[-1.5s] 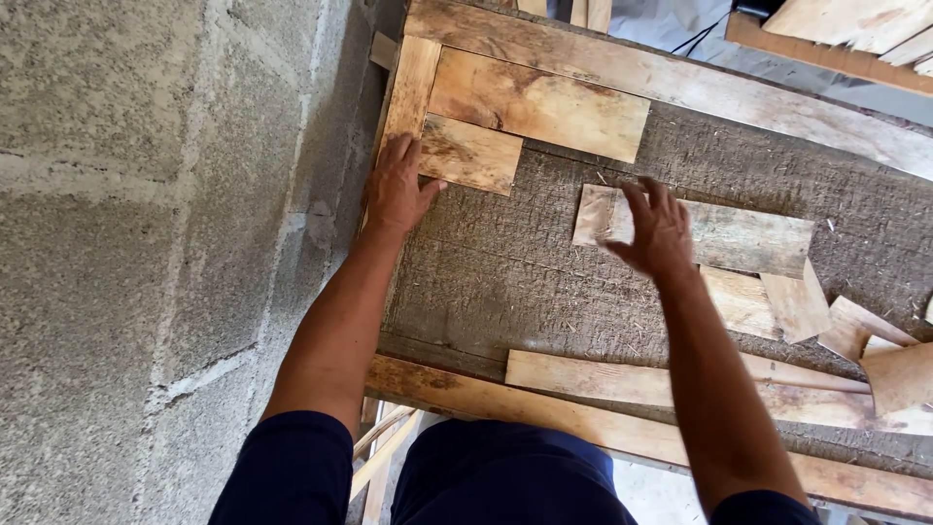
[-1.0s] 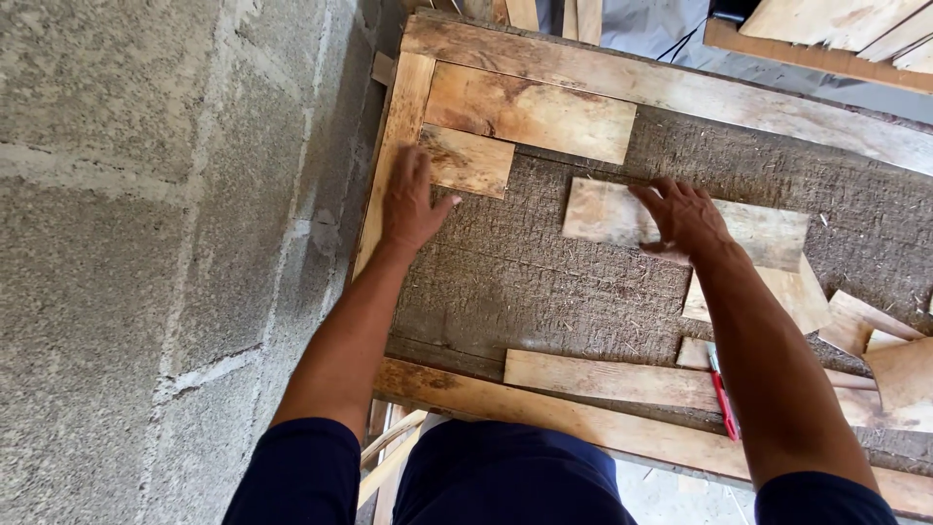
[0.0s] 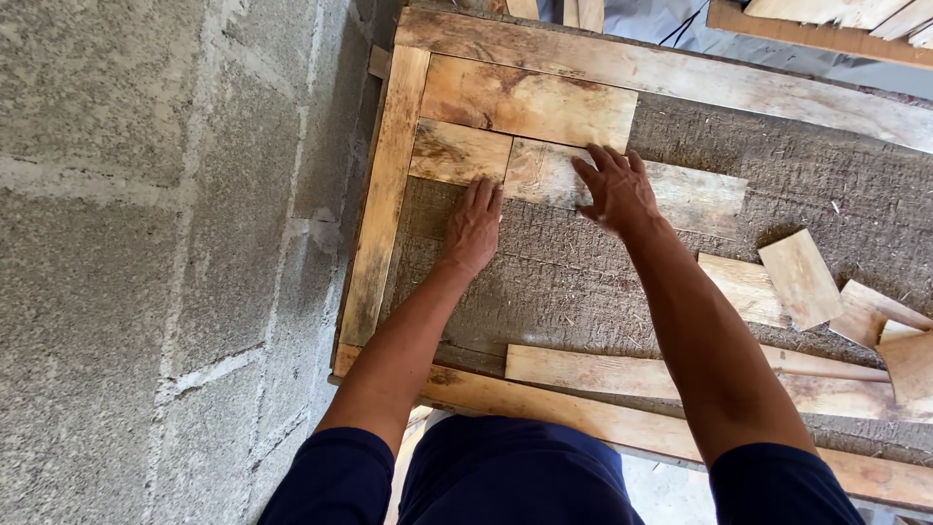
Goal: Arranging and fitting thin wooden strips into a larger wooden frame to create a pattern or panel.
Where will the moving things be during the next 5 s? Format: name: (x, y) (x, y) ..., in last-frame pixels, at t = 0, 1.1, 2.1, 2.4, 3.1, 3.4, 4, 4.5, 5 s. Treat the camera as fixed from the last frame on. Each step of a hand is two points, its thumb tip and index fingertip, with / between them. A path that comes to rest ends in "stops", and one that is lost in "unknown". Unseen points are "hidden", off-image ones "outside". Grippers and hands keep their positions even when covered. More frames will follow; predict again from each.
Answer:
left hand: (487, 213)/(497, 182) (500, 223)/(502, 189) (503, 227)/(506, 188) (501, 224)/(462, 166) (497, 218)/(452, 163) (494, 218)/(448, 165) (454, 205)/(403, 166) (442, 200)/(404, 170) (442, 200)/(403, 168)
right hand: (573, 212)/(575, 157) (626, 224)/(638, 160) (627, 225)/(637, 167) (628, 225)/(638, 168) (627, 222)/(636, 167) (622, 223)/(634, 166) (492, 202)/(495, 150) (480, 196)/(477, 147) (476, 197)/(476, 149)

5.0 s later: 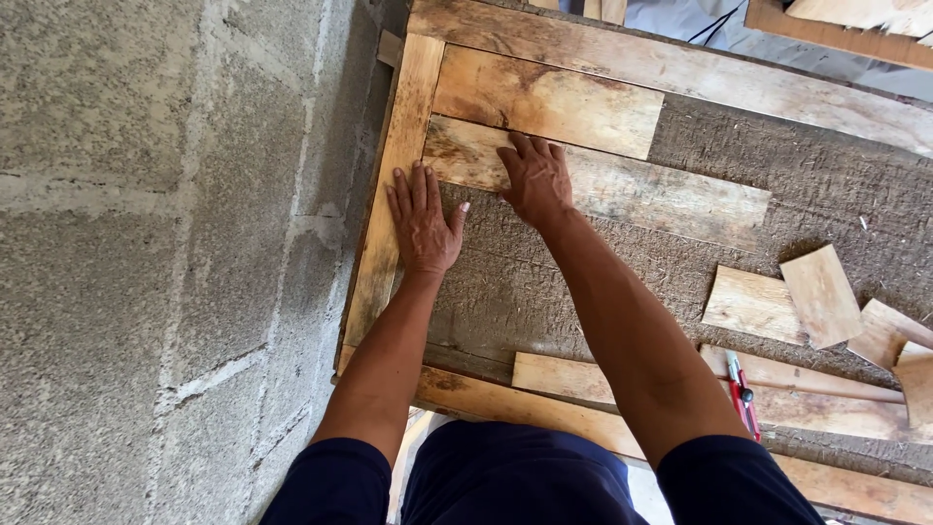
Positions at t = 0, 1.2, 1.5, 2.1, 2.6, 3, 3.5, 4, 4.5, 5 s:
pale gray-stained wooden strip: (647, 194) (646, 195) (663, 195) (661, 192) (661, 192) (661, 192) (661, 192) (661, 192) (661, 192) (671, 193)
left hand: (465, 201)/(425, 165) (463, 199)/(423, 164) (463, 199)/(425, 163) (462, 198)/(424, 163) (465, 197)/(424, 161) (464, 196)/(423, 161) (463, 196)/(420, 161) (462, 197)/(421, 160) (465, 192)/(422, 156) (490, 205)/(476, 161)
right hand: (499, 199)/(502, 149) (520, 198)/(515, 161) (542, 202)/(532, 190) (535, 205)/(521, 171) (534, 207)/(525, 169) (539, 210)/(522, 173) (542, 213)/(517, 173) (543, 219)/(521, 172) (583, 184)/(576, 145) (673, 236)/(678, 159)

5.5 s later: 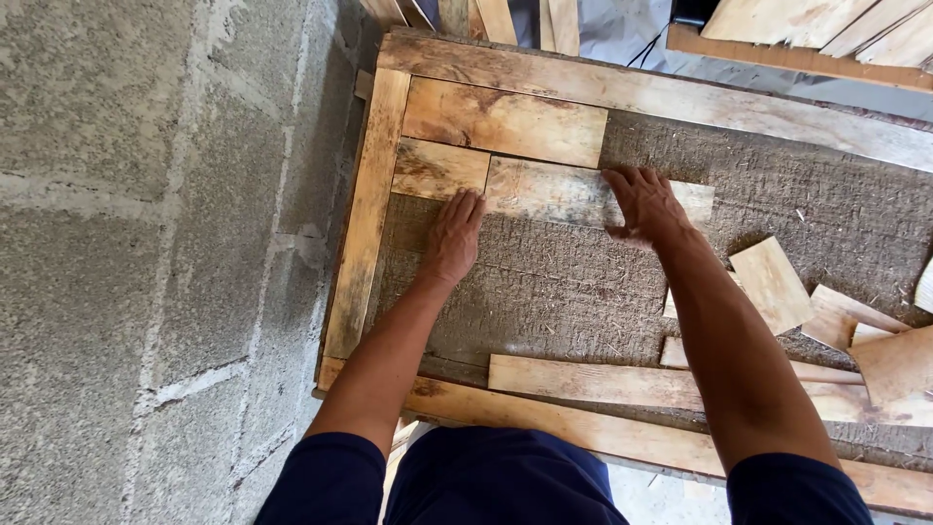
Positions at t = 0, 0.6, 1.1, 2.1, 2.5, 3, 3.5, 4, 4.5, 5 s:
wide golden-brown wooden strip: (898, 365) (898, 365) (898, 365) (898, 365) (930, 350) (897, 285) (627, 318) (528, 296) (492, 254) (484, 242)
left hand: (466, 223)/(481, 195) (463, 223)/(480, 197) (465, 226)/(481, 198) (509, 261)/(502, 237) (591, 376)/(578, 346) (638, 375)/(625, 347) (539, 299)/(502, 273) (434, 306)/(418, 294) (382, 263)/(383, 258) (388, 256)/(381, 246)
right hand: (603, 236)/(603, 171) (602, 235)/(608, 169) (600, 233)/(606, 178) (771, 399)/(788, 383) (860, 385)/(889, 403) (849, 384)/(854, 375) (732, 351)/(722, 339) (633, 315)/(634, 308) (591, 270)/(595, 266) (581, 262)/(584, 256)

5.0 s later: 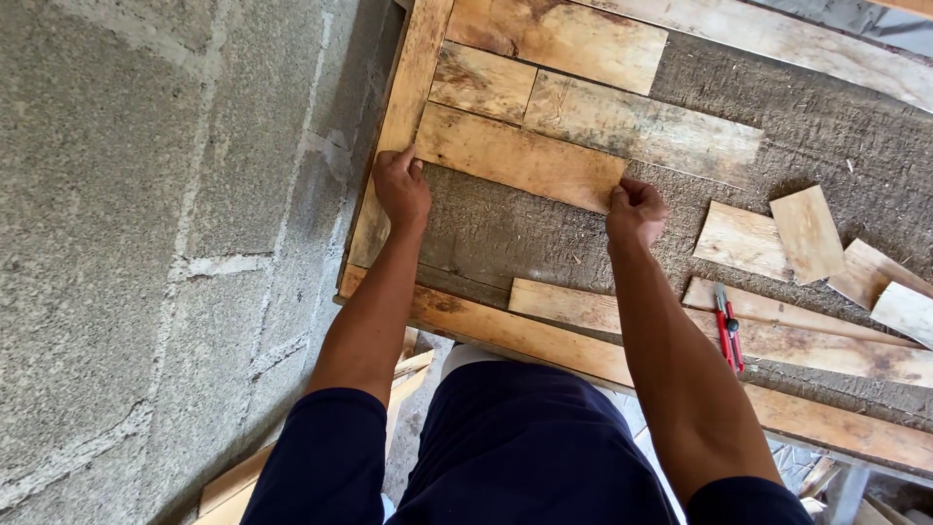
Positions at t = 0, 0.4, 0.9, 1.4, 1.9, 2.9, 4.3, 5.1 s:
left hand: (417, 160)/(411, 148) (417, 160)/(409, 144) (420, 162)/(414, 143) (417, 163)/(412, 143) (411, 175)/(409, 143) (419, 175)/(408, 140) (434, 148)/(399, 130) (505, 145)/(498, 116)
right hand: (617, 189)/(621, 183) (616, 190)/(619, 180) (611, 192)/(618, 181) (609, 194)/(615, 179) (607, 192)/(617, 177) (609, 196)/(616, 178) (606, 192)/(620, 180) (574, 163)/(588, 146)

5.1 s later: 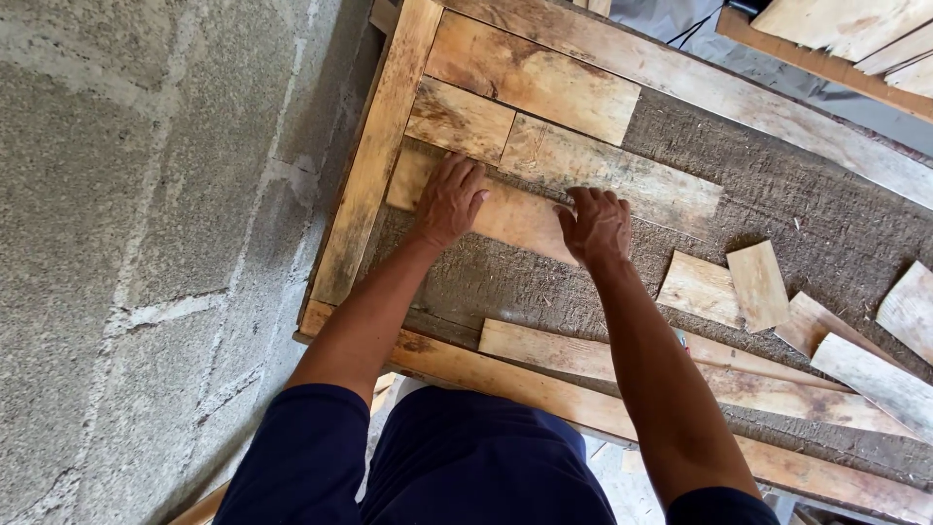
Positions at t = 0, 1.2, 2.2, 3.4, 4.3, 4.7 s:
left hand: (486, 192)/(479, 162) (495, 192)/(497, 163) (465, 182)/(449, 148) (399, 206)/(375, 177) (408, 212)/(386, 176) (410, 214)/(388, 177)
right hand: (554, 213)/(568, 196) (597, 213)/(617, 151) (612, 216)/(628, 197) (584, 257)/(588, 251) stops

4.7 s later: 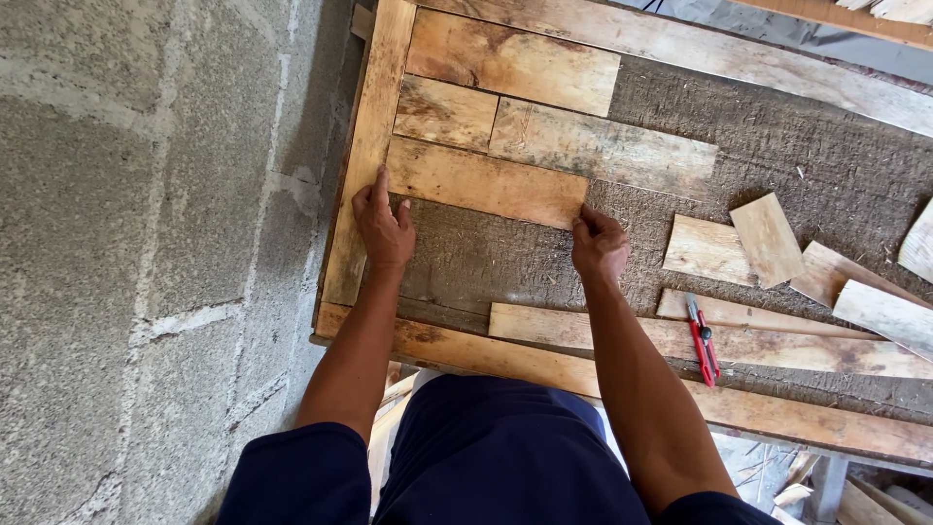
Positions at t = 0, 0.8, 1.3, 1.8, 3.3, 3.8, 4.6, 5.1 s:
red utility knife: (701, 338) (701, 338) (701, 338) (701, 338) (731, 349) (765, 341) (803, 269) (794, 270)
long narrow knotted wooden strip: (741, 346) (741, 346) (741, 346) (741, 346) (770, 353) (824, 362) (867, 366) (867, 366)
left hand: (406, 201)/(379, 167) (409, 203)/(398, 176) (411, 204)/(398, 175) (415, 202)/(403, 177) (518, 305)/(503, 294) (587, 317)/(582, 298) (689, 264)/(654, 246) (689, 256)/(656, 249)
right hand: (581, 221)/(585, 209) (575, 224)/(581, 213) (581, 226)/(587, 205) (600, 231)/(618, 210) (730, 363)/(748, 352) (783, 357)/(781, 355) (771, 292)/(832, 270) (763, 295)/(811, 273)

